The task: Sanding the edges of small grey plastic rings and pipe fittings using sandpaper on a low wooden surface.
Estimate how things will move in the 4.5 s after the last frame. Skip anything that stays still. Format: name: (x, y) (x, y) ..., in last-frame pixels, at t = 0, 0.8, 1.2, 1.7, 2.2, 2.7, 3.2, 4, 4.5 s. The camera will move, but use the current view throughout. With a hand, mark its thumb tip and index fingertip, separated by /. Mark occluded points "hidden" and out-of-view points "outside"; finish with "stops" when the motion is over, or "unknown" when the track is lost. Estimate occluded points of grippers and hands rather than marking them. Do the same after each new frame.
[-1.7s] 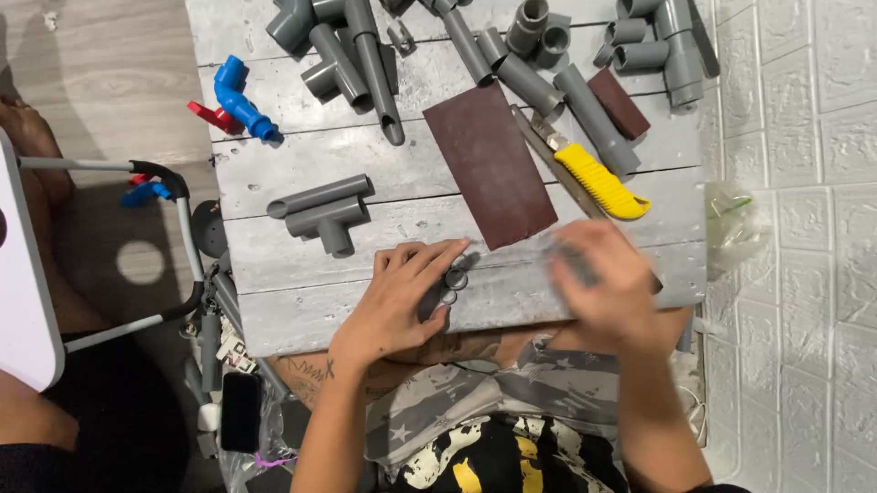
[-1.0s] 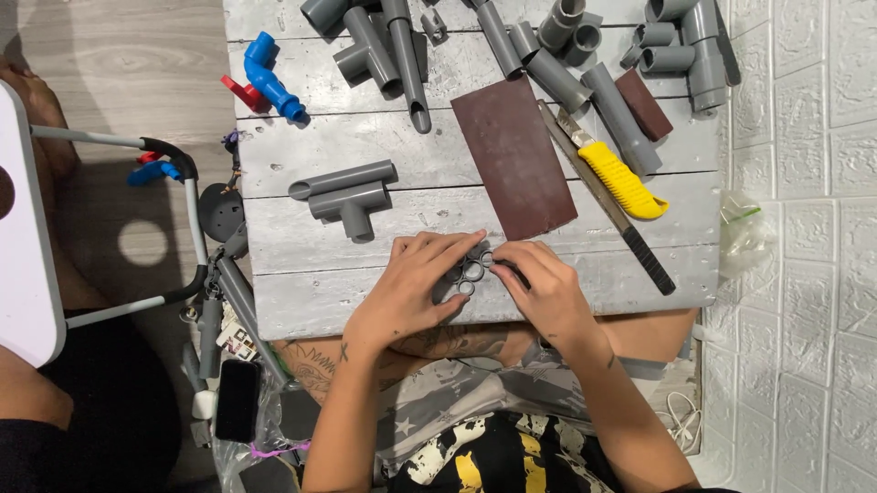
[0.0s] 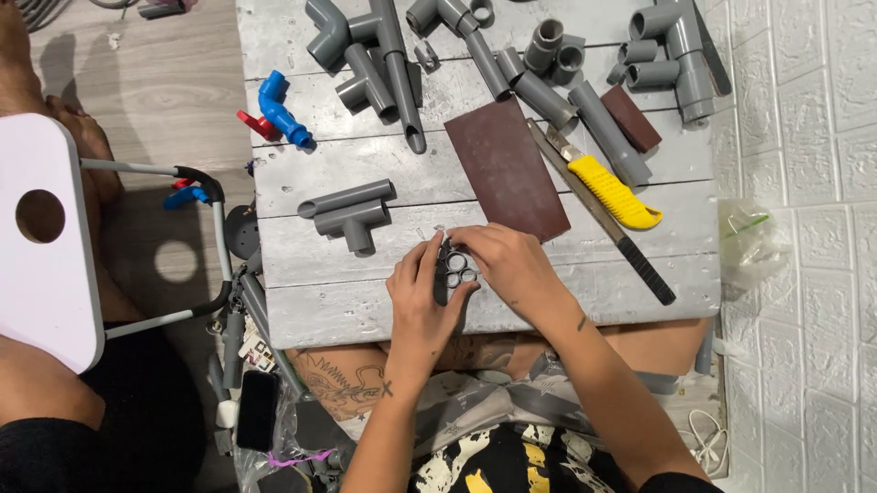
short split grey pipe piece: (426, 56) (426, 56) (426, 56) (426, 56) (419, 51) (444, 141) (471, 234) (469, 232) (479, 211)
left hand: (476, 281)/(443, 229) (454, 288)/(460, 211) (452, 277)/(466, 217) (459, 276)/(465, 226) (471, 285)/(450, 223) (470, 277)/(453, 213) (473, 273)/(451, 207) (473, 279)/(453, 215) (475, 282)/(446, 214)
right hand: (469, 243)/(450, 239) (472, 276)/(475, 250) (474, 267)/(475, 251) (495, 228)/(494, 215) (457, 46)/(428, 31) (449, 148)/(440, 122) (484, 242)/(472, 223) (480, 234)/(472, 221) (487, 223)/(481, 201)

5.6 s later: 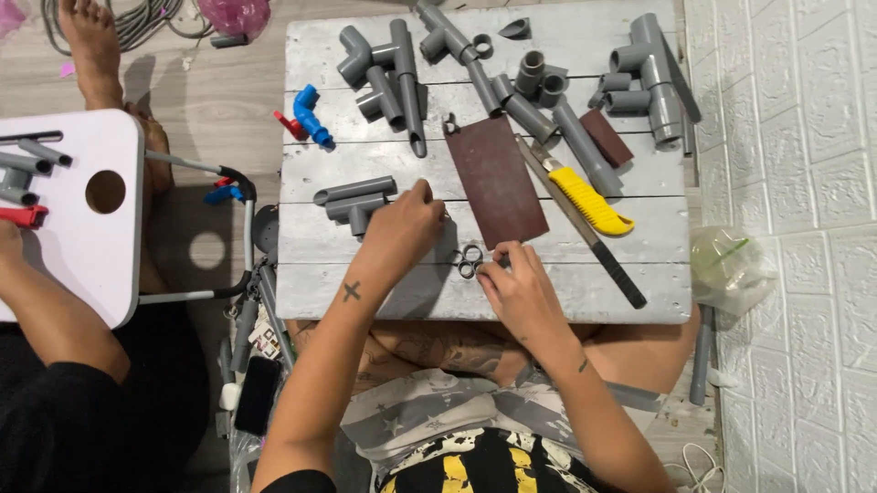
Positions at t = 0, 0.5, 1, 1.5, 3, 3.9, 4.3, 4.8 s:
cluster of joined grey plastic rings: (470, 262) (476, 274) (471, 279) (461, 273) (533, 285) (490, 111) (507, 173) (500, 167)
flat maroon sandpaper sheet: (496, 182) (496, 182) (496, 182) (496, 182) (490, 223) (477, 201) stops
short pipe wrapped in maroon sandpaper: (604, 138) (604, 138) (604, 138) (604, 138) (604, 138) (618, 151) (548, 94) (485, 128)
left hand: (430, 221)/(435, 219) (409, 129)/(400, 137) (462, 293)/(461, 287) (464, 288)/(469, 274) (487, 297)/(488, 257) (499, 132)/(496, 83) (515, 200)/(519, 163) (488, 122)/(495, 110)
right hand: (481, 275)/(483, 274) (485, 293)/(489, 292) (468, 207)/(463, 200) (448, 162)/(440, 165) (530, 297)/(532, 264) (621, 159)/(627, 144) (534, 112)/(537, 76) (482, 135)/(483, 110)

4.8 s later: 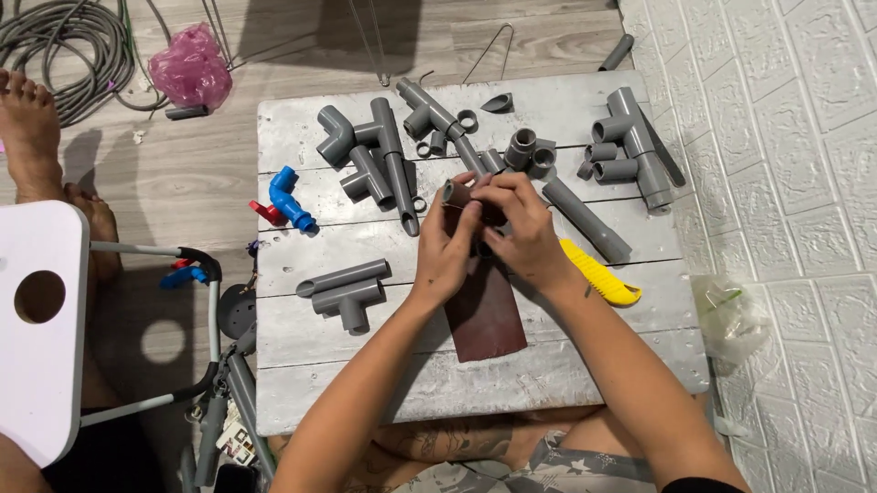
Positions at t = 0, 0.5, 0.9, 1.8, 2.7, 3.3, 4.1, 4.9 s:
cluster of joined grey plastic rings: (494, 245) (488, 243) (488, 243) (488, 243) (488, 237) (494, 206) (481, 208) (473, 200)
short pipe wrapped in maroon sandpaper: (473, 204) (471, 190) (474, 190) (469, 191) (547, 146) (544, 170) (529, 188) (533, 166)
left hand: (479, 203)/(484, 189) (475, 203)/(476, 169) (486, 197)/(475, 202) (472, 191)/(478, 194) (485, 258)/(485, 216) (492, 224)/(496, 184) (493, 231)/(482, 185) (489, 218)/(477, 158)
right hand: (471, 212)/(471, 190) (483, 197)/(479, 176) (483, 199)/(481, 177) (484, 201)/(472, 165) (543, 163)/(548, 140) (541, 193)/(551, 146) (526, 209)/(523, 170) (543, 190)/(529, 148)

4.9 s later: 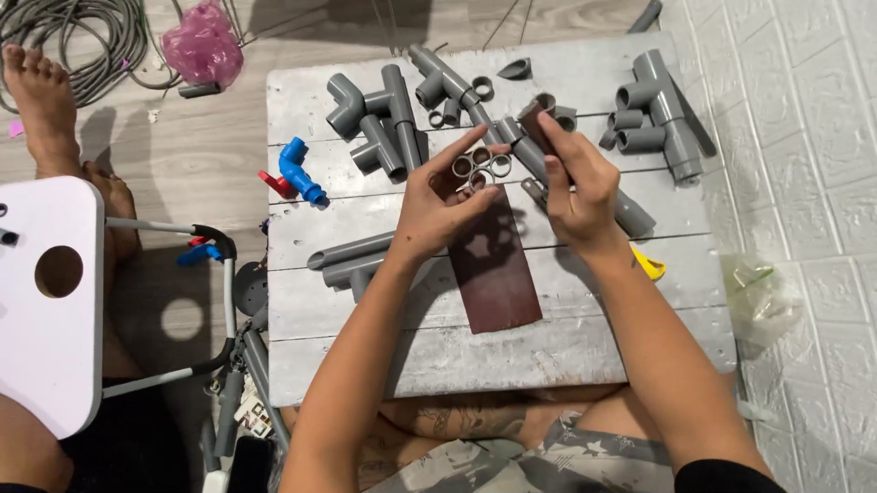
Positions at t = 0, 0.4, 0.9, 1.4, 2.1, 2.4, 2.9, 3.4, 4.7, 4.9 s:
cluster of joined grey plastic rings: (480, 167) (478, 156) (470, 143) (479, 149) (486, 154) (495, 156) (481, 149) (488, 163) (469, 129) (471, 129)
short pipe wrapped in maroon sandpaper: (543, 133) (548, 123) (494, 141) (504, 151) (501, 145) (504, 138) (493, 142) stops
left hand: (497, 189)/(484, 125) (496, 173)/(460, 143) (489, 166)/(455, 131) (494, 166)/(471, 134) (494, 170)/(479, 144) (498, 172)/(488, 150) (489, 162)/(474, 138) (497, 178)/(483, 149) (479, 150)/(462, 122) (480, 151)/(465, 124)
right hand: (553, 155)/(538, 111) (557, 151)/(543, 105) (504, 167)/(497, 121) (515, 181)/(510, 129) (514, 177)/(510, 121) (519, 165)/(508, 109) (510, 172)/(499, 115) (514, 167)/(500, 112) (498, 176)/(496, 117) (499, 171)/(495, 115)

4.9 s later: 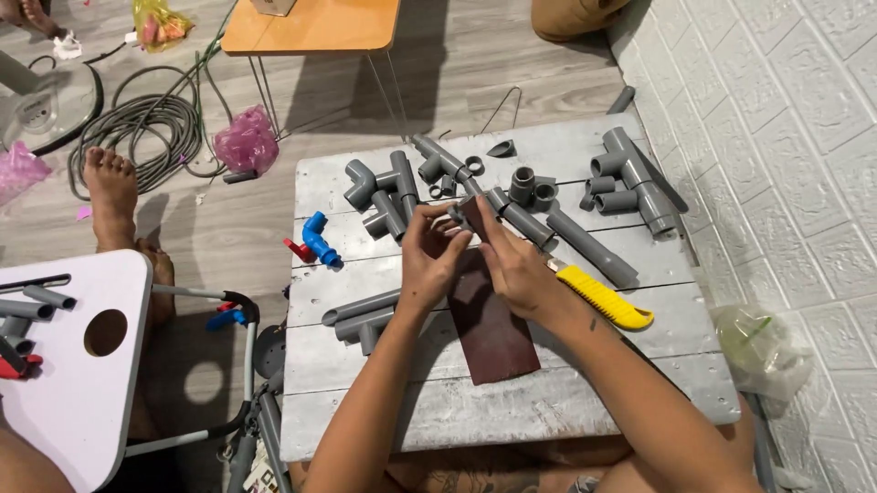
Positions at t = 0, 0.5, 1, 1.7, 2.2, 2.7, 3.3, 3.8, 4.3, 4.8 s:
cluster of joined grey plastic rings: (458, 215) (461, 229) (458, 225) (459, 218) (465, 224) (462, 227) (465, 226) (459, 217) (462, 220) (472, 230)
left hand: (469, 232)/(455, 211) (472, 240)/(459, 221) (470, 239)/(455, 220) (473, 235)/(459, 216) (477, 243)/(464, 220) (473, 243)/(461, 224) (473, 242)/(461, 221) (469, 230)/(458, 213) (474, 233)/(458, 217) (484, 245)/(471, 224)

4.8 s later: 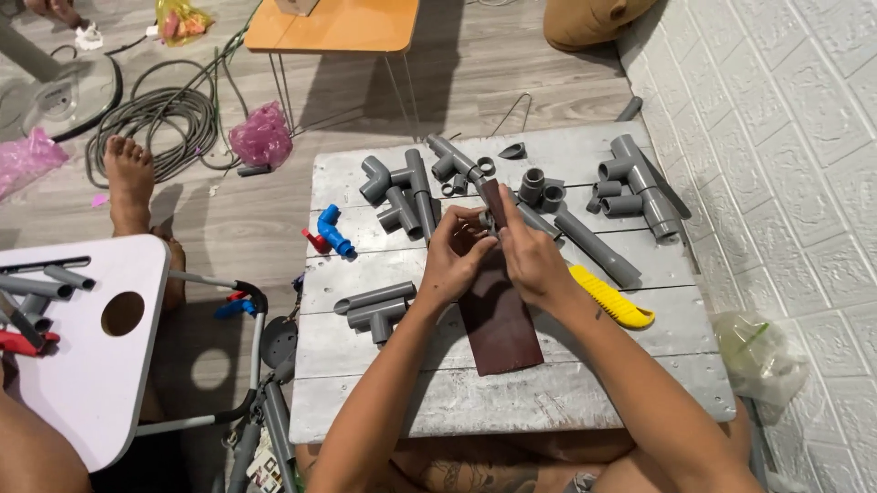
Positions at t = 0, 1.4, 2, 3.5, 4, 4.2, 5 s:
cluster of joined grey plastic rings: (488, 220) (520, 320) (540, 356) (515, 350) (514, 339) (512, 357) (535, 347)
flat maroon sandpaper sheet: (499, 312) (499, 312) (499, 312) (473, 312) (472, 310) (475, 307) (520, 316)
short pipe wrapped in maroon sandpaper: (493, 205) (629, 237) stops
left hand: (499, 236)/(487, 214) (501, 315)/(520, 291) (531, 370)/(530, 327) (491, 373)/(476, 336) (490, 372)/(476, 334) (489, 366)/(482, 337) (520, 351)/(520, 321)
right hand: (508, 235)/(503, 186) (588, 281)/(579, 265) (557, 365)/(550, 354) (507, 366)/(491, 346) (502, 356)/(492, 338) (511, 373)/(506, 334) (525, 369)/(540, 332)

